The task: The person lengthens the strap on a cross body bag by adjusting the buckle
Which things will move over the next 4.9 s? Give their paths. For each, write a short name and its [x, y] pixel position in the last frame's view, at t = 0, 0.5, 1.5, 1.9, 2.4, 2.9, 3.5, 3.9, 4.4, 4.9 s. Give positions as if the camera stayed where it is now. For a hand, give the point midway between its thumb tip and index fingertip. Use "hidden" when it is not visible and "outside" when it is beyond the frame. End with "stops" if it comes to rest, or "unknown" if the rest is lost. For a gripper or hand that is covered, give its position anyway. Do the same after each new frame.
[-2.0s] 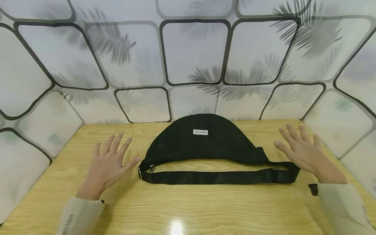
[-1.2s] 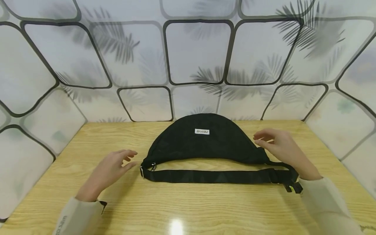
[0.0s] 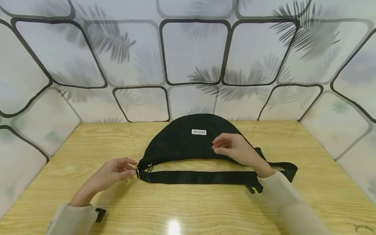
left hand: [137, 168] [136, 164] [138, 166] [139, 166] [138, 165] [141, 163] [144, 160] [143, 163] [145, 165] [150, 164]
right hand: [213, 148] [197, 153] [177, 164] [171, 167] [161, 169] [156, 172] [152, 170] [151, 165] [150, 163] [153, 161]

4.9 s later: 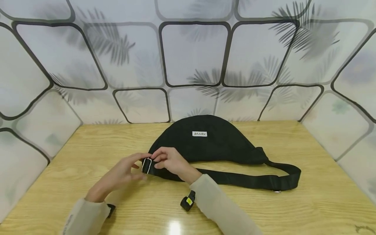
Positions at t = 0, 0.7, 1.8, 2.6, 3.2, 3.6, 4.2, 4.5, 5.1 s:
right hand: [153, 163] [157, 163] [153, 163] [154, 167] [168, 169] [162, 166] [169, 167] [165, 166] [165, 163]

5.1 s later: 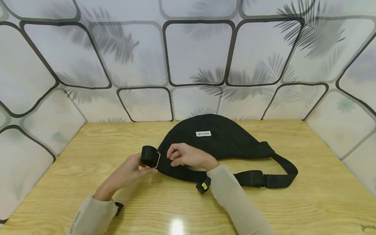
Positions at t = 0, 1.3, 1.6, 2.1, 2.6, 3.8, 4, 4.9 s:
right hand: [169, 161] [160, 155] [160, 155] [162, 155] [157, 158] [155, 161] [160, 160] [178, 161]

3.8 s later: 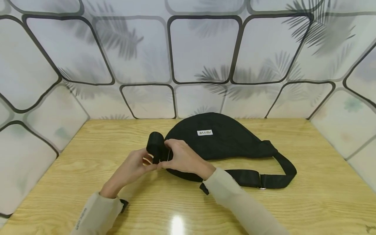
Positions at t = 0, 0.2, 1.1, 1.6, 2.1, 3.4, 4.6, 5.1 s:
left hand: [160, 162] [160, 161] [159, 161] [159, 162] [160, 162] [158, 162] [194, 151] [212, 155]
right hand: [159, 159] [163, 158] [181, 160] [188, 162] [195, 162] [216, 159] stops

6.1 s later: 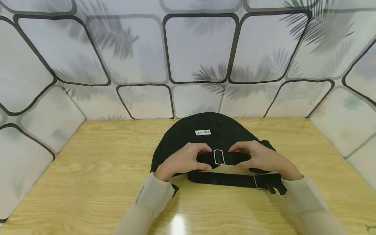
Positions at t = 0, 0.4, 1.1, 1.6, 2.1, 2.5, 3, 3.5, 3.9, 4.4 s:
left hand: [212, 163] [217, 159] [219, 160] [220, 161] [219, 157] [220, 156] [221, 160] [218, 155] stops
right hand: [230, 160] [229, 159] [226, 158] [222, 158] [226, 161] [225, 160] [223, 159] [227, 161] [225, 160] [220, 159]

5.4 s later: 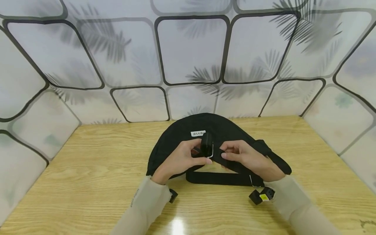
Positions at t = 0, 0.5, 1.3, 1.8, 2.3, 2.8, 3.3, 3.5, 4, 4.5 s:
right hand: [220, 157] [217, 157] [220, 155] [216, 155] [222, 156] [216, 152] [215, 149] [215, 148] [207, 153] [210, 157]

